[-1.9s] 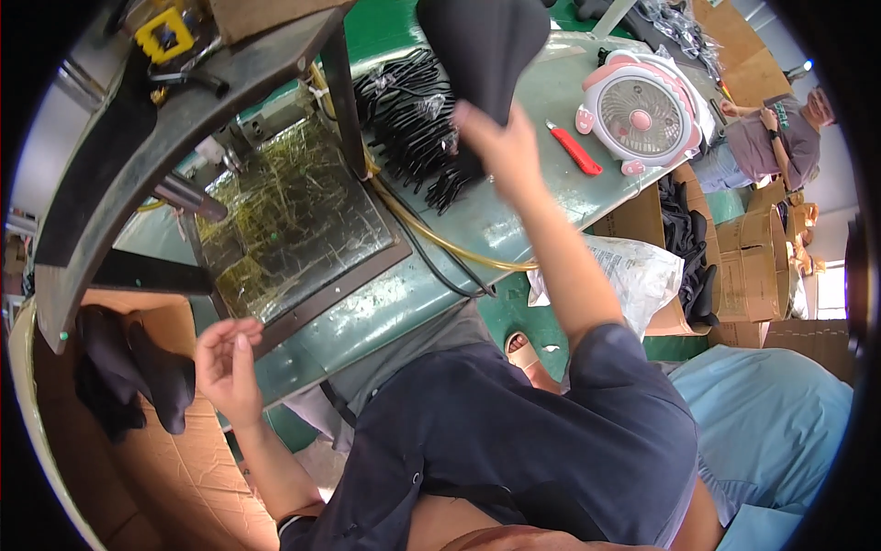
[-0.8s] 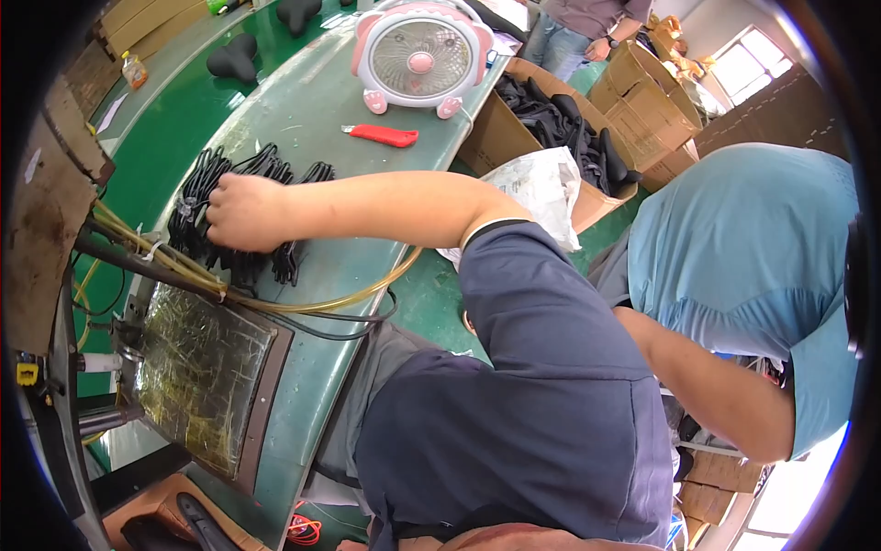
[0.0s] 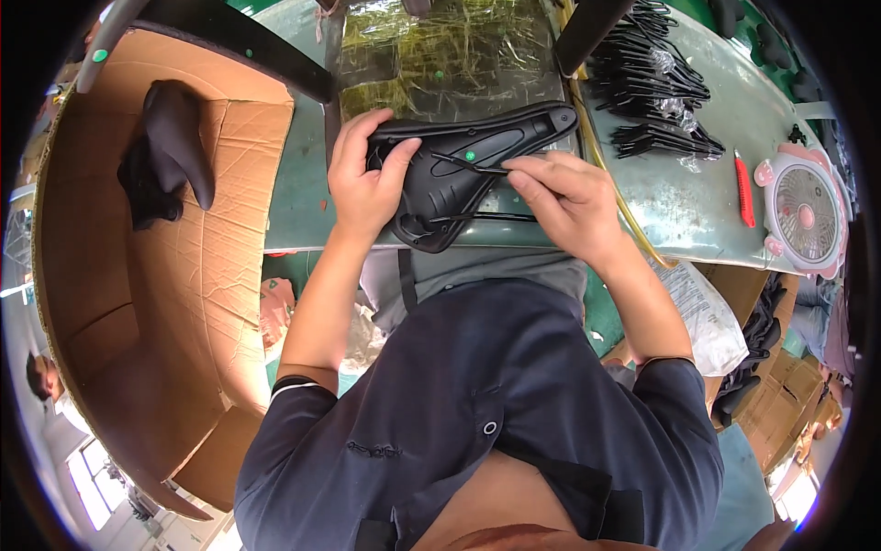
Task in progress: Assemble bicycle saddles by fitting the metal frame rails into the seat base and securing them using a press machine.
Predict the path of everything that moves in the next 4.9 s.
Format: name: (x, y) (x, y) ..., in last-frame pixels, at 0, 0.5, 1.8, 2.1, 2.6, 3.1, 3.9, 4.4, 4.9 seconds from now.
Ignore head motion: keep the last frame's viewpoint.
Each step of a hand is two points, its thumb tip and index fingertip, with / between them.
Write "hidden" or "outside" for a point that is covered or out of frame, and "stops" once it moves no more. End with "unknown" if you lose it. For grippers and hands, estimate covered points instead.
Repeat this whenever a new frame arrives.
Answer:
black bicycle saddle: (457, 165) (450, 175) (431, 61) (432, 61) (446, 113) (730, 31) outside outside hidden
black bicycle saddle: (178, 138) (178, 138) (178, 138) (178, 138) (178, 138) (178, 138) (186, 161) (330, 174) (326, 173)
black metal saddle rail: (485, 190) (473, 195) (431, 28) (426, 36) (441, 86) hidden hidden hidden hidden
black metal saddle rail: hidden hidden hidden hidden hidden hidden hidden (650, 33) (752, 81)
left hand: (407, 138)/(386, 115) (358, 136)/(380, 122) (418, 78)/(405, 86) (420, 74)/(404, 71) (407, 111)/(403, 94) (335, 139)/(340, 125) (220, 173)/(193, 175) (289, 162)/(271, 128) (302, 167)/(298, 101)
right hand: (511, 180)/(507, 164) (468, 183)/(470, 170) (448, 75)/(458, 22) (435, 68)/(477, 15) (537, 125)/(524, 60) (727, 40)/(721, 46) (690, 65)/(682, 52) (667, 54)/(653, 34) (766, 91)/(763, 81)

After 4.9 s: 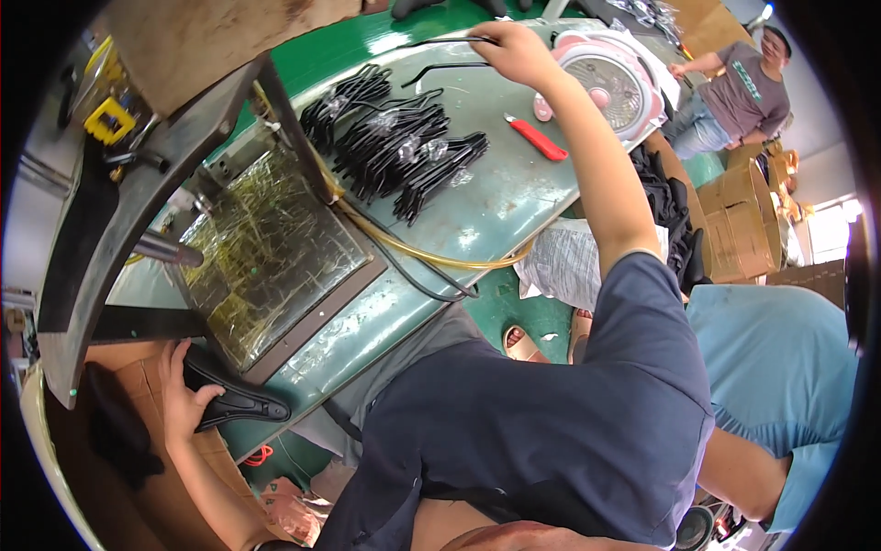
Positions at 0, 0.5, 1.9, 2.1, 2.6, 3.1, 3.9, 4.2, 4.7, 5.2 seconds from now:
black bicycle saddle: (227, 394) (312, 336) (319, 338) (314, 331) (316, 307) (264, 282) (279, 262) (410, 262) (417, 9) (417, 9)
black bicycle saddle: (116, 413) (116, 413) (116, 413) (116, 413) (116, 413) (116, 413) (116, 413) (116, 413) (114, 403) (169, 432)
black metal saddle rail: (454, 52) (353, 300) (316, 337) (295, 335) (267, 306) (243, 279) (244, 268) (331, 288) hidden hidden
left hand: (219, 392)/(185, 347) (277, 333)/(256, 323) (262, 344)/(248, 329) (287, 348)/(269, 341) (284, 345)/(276, 342) (259, 311)/(255, 317) (245, 290)/(218, 280) (279, 318)/(272, 291) (132, 413)/(112, 429) (163, 443)/(147, 432)
right hand: (468, 47)/(463, 40) (371, 275)/(359, 264) (300, 333)/(292, 329) (294, 338)/(281, 332) (287, 359)/(256, 336) (284, 295)/(264, 264) (265, 259)/(261, 215) (353, 250)/(335, 213) (388, 55)/(392, 46) (407, 104)/(389, 103)

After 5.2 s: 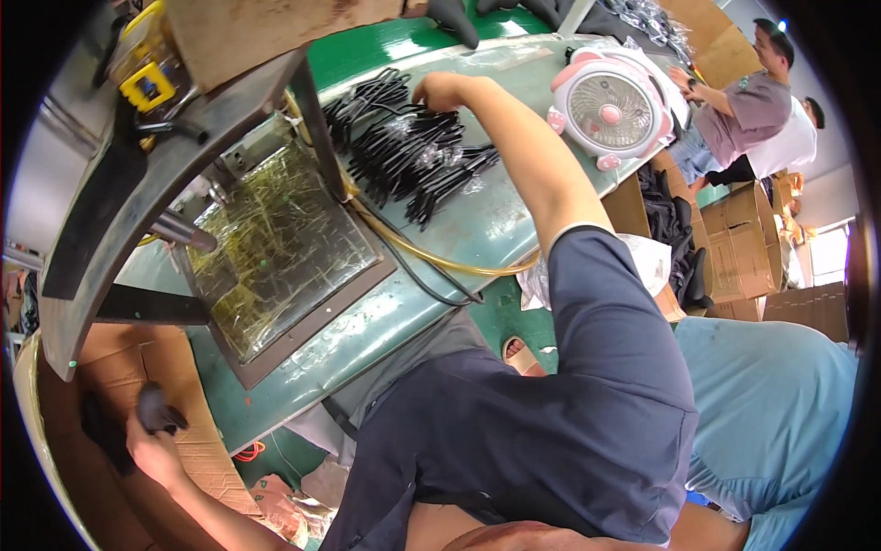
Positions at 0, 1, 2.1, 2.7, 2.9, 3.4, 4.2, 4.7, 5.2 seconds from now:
black bicycle saddle: (158, 410) (326, 322) (315, 329) (314, 331) (304, 316) (258, 267) (276, 276) (465, 116) hidden
black metal saddle rail: (413, 107) (368, 314) (338, 331) (318, 329) (297, 305) (248, 247) (271, 256) hidden hidden
left hand: (152, 421)/(136, 408) (278, 315)/(261, 300) (242, 325)/(255, 309) (246, 324)/(256, 310) (278, 323)/(249, 311) (261, 276)/(252, 293) (256, 292)/(234, 269) (128, 399)/(126, 392) (125, 431)/(112, 419)
right hand: (430, 109)/(412, 106) (376, 298)/(360, 291) (349, 317)/(328, 313) (319, 317)/(298, 322) (297, 298)/(276, 288) (280, 263)/(268, 232) (337, 243)/(288, 205) (456, 86)/(445, 84) (464, 93)/(458, 74)

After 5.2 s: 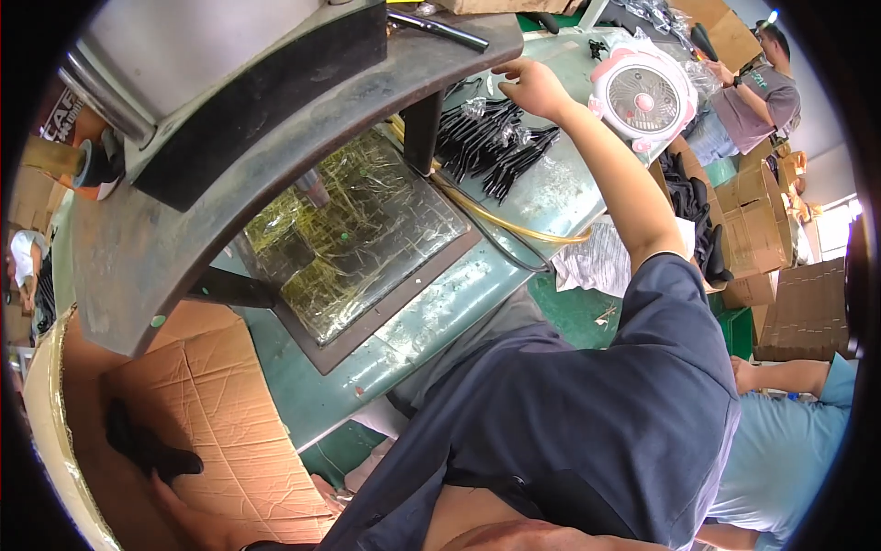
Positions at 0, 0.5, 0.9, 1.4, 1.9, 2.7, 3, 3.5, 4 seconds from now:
black bicycle saddle: (151, 449) (204, 421) (257, 404) (347, 389) (389, 320) (394, 321) (389, 321) (385, 300) (348, 259)
black metal saddle rail: hidden hidden hidden (504, 136) (421, 306) (412, 325) (403, 325) hidden hidden
left hand: (170, 467)/(153, 458) (190, 447)/(200, 453) (246, 407)/(196, 392) (317, 385)/(291, 381) (329, 323)/(316, 316) (312, 341)/(316, 320) (311, 335)/(317, 315) (381, 302)/(366, 292) (351, 275)/(341, 278)
right hand: (498, 85)/(488, 68) (496, 109)/(483, 100) (454, 113)/(420, 107) (523, 163)/(509, 125) (427, 292)/(415, 287) (413, 317)/(401, 315) (396, 317)/(383, 314) (377, 262)/(357, 258) (360, 260)/(336, 225)

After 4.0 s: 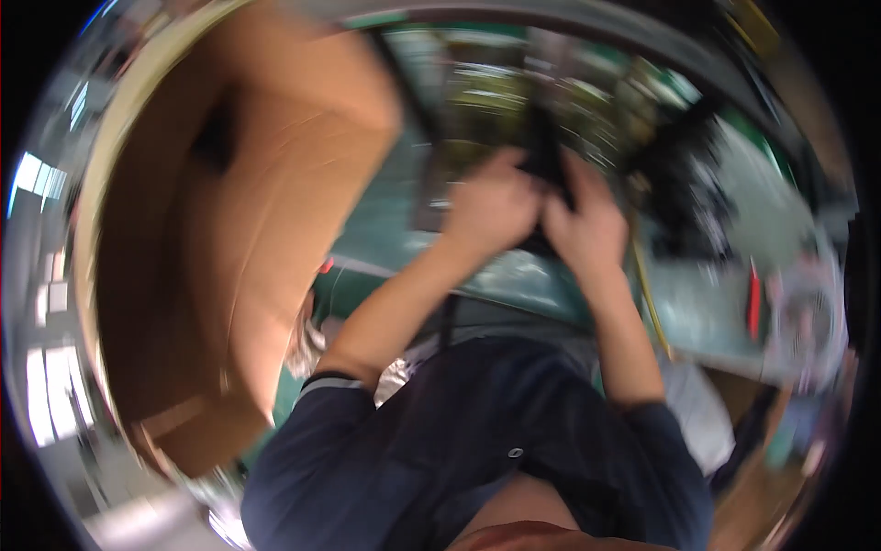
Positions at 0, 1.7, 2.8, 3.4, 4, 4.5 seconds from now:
black bicycle saddle: (545, 179) (740, 198) hidden hidden hidden hidden
black bicycle saddle: (213, 135) (213, 135) (397, 199) (548, 240) (540, 249) (534, 251)
black metal saddle rail: hidden hidden hidden (617, 282) (563, 268) (546, 260)
left hand: (533, 190)/(524, 184) (240, 143)/(232, 139) (409, 216)/(422, 186) (510, 207)/(509, 183) (491, 187)/(503, 179) (491, 191)/(506, 186)
right hand: (552, 190)/(564, 150) (752, 171)/(744, 169) (676, 198)/(678, 185) (608, 304)/(631, 261) (572, 261)/(571, 247) (552, 248)/(551, 236)

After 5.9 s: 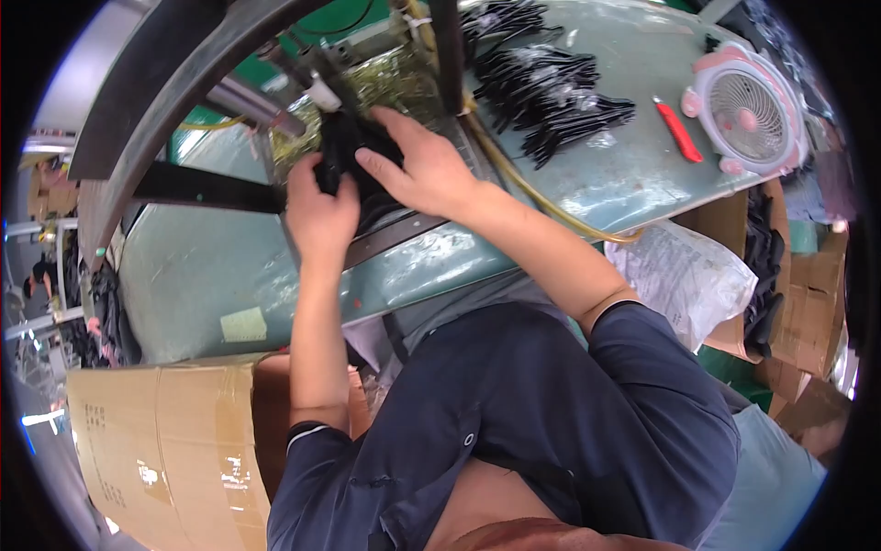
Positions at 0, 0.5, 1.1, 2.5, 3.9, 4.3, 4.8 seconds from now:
black bicycle saddle: (355, 158) (555, 101) hidden hidden hidden hidden hidden
large cardboard box: (193, 448) (193, 448) (193, 448) outside (224, 502) (230, 486) (216, 514)
left hand: (337, 176)/(310, 159) (342, 252)/(342, 241) (269, 410)/(264, 405) outside outside outside outside
right hand: (369, 158)/(376, 113) (530, 162)/(559, 108) (523, 131)/(527, 99) (294, 293)/(255, 278) (305, 299)/(269, 287) (314, 303)/(278, 285) (290, 367)/(279, 349)

